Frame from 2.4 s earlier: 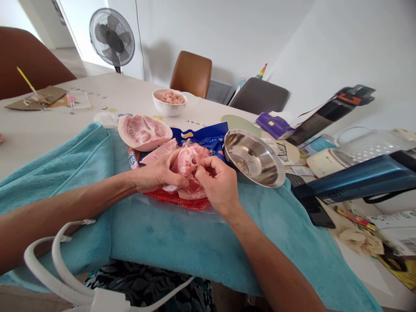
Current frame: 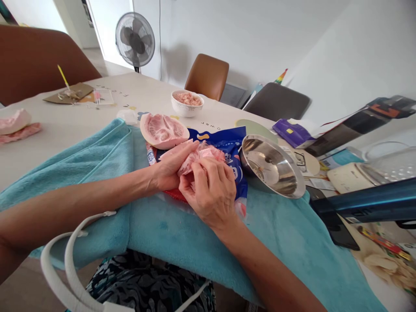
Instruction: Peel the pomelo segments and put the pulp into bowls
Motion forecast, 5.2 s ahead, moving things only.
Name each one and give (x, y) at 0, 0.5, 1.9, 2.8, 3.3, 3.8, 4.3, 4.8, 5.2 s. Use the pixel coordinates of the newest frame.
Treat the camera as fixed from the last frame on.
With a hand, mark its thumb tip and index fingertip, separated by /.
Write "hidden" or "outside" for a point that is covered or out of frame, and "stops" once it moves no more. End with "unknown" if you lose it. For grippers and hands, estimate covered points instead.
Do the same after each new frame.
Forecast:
pink pomelo segment: (190, 164) (191, 165) (191, 162) (191, 163) (190, 163) (191, 162) (197, 161) (201, 157) (199, 160)
left hand: (200, 144)/(206, 153) (201, 143)/(195, 155) (196, 142)/(191, 155) (198, 142)/(193, 157) (196, 144)/(201, 152) (196, 143)/(190, 155) (208, 146)/(213, 154) (205, 143)/(213, 160) (209, 146)/(207, 163)
right hand: (188, 173)/(189, 165) (193, 171)/(188, 173) (198, 169)/(191, 169) (200, 165)/(194, 175) (188, 176)/(188, 167) (194, 167)/(189, 176) (219, 163)/(219, 166) (229, 165)/(228, 164) (218, 161)/(213, 168)

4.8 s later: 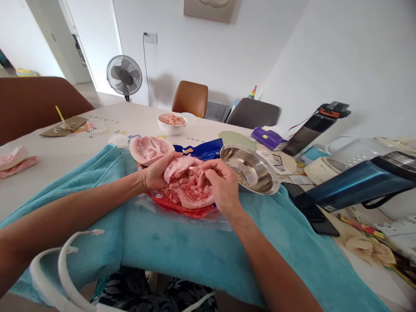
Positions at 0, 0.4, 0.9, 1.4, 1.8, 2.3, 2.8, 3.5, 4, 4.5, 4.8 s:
pink pomelo segment: (182, 168) (181, 171) (184, 177) (182, 180) (180, 171) (186, 172) (190, 171) (193, 170) (193, 169) stops
left hand: (186, 156)/(193, 170) (189, 158)/(189, 173) (193, 164)/(195, 170) unknown
right hand: (205, 172)/(204, 171) (196, 170)/(193, 176) (191, 179)/(187, 180) (194, 183)/(191, 192) (201, 178)/(199, 182) (201, 171)/(196, 173) (197, 172)/(197, 162) (196, 172)/(199, 175) (197, 171)/(199, 174) (197, 171)/(198, 169) (199, 170)/(199, 169)

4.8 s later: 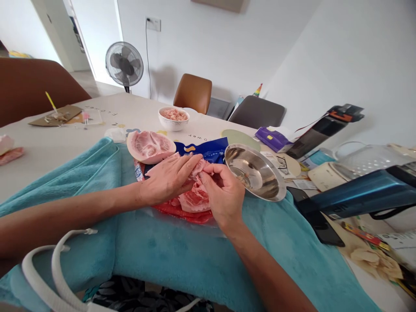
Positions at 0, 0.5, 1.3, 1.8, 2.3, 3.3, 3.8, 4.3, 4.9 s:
pink pomelo segment: (198, 169) (197, 170) (195, 170) (193, 171) (193, 172) (185, 176) (181, 178) (182, 178) (181, 181)
left hand: (192, 176)/(205, 157) (193, 178)/(204, 159) (195, 179)/(204, 165) (195, 178)/(203, 168) (199, 181)/(204, 168) (191, 155)/(191, 174) (194, 159)/(192, 172) (193, 162)/(191, 181) (194, 165)/(188, 184)
right hand: (203, 172)/(203, 172) (203, 172)/(203, 173) (202, 170)/(200, 174) (201, 171)/(200, 171) (201, 176)/(201, 182) (197, 179)/(186, 175) (188, 186)/(183, 185) (198, 179)/(191, 182) (190, 184)/(187, 190)

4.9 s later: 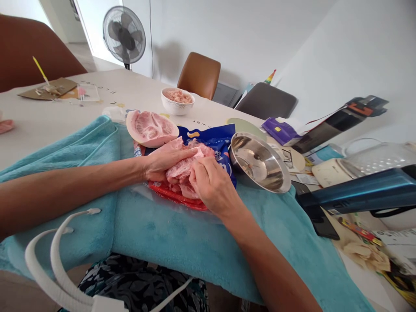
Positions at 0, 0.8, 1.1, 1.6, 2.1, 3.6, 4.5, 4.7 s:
left hand: (199, 150)/(191, 170) (202, 153)/(197, 167) (203, 154)/(198, 169) (198, 146)/(196, 165) (201, 148)/(204, 154) stops
right hand: (193, 170)/(190, 176) (206, 163)/(205, 168) (220, 158)/(219, 161) (215, 161)/(207, 166) (202, 165)/(200, 167) (200, 165)/(199, 167) (208, 165)/(208, 169) (214, 163)/(213, 165)

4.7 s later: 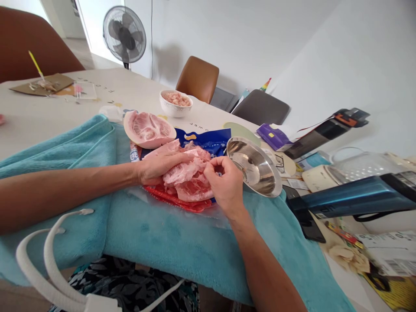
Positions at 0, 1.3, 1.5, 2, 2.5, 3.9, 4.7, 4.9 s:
pink pomelo segment: (183, 170) (182, 173) (181, 175) (181, 172) (181, 171) (182, 164) (183, 162) (182, 159)
left hand: (200, 155)/(202, 158) (198, 164)/(197, 170) (198, 166)/(198, 173) (196, 160)/(197, 162) (196, 159)/(195, 167) (193, 148)/(190, 169) (192, 146)/(196, 155) (191, 146)/(195, 159)
right hand: (209, 166)/(209, 168) (199, 169)/(193, 175) (199, 169)/(195, 173) (199, 171)/(194, 168) (204, 168)/(198, 172) (213, 164)/(204, 164) (186, 172)/(184, 162) (198, 166)/(194, 161)

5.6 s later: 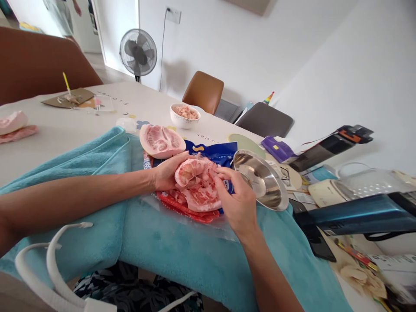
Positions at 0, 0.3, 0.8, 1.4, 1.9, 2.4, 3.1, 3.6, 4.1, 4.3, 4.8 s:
left hand: (196, 155)/(202, 164) (201, 160)/(205, 179) (204, 159)/(207, 178) (199, 150)/(206, 159) (197, 157)/(203, 167) (197, 155)/(198, 169) (201, 162)/(205, 172) (202, 160)/(203, 171) (203, 156)/(201, 170) (201, 153)/(200, 168) (205, 157)/(202, 170)
right hand: (219, 178)/(214, 181) (222, 171)/(212, 165) (216, 165)/(205, 180) (189, 177)/(200, 153) (197, 180)/(200, 162) (194, 179)/(199, 159) (198, 181)/(199, 159) (197, 181)/(200, 160) (202, 178)/(201, 158) (202, 175)/(200, 156) (210, 174)/(206, 173)

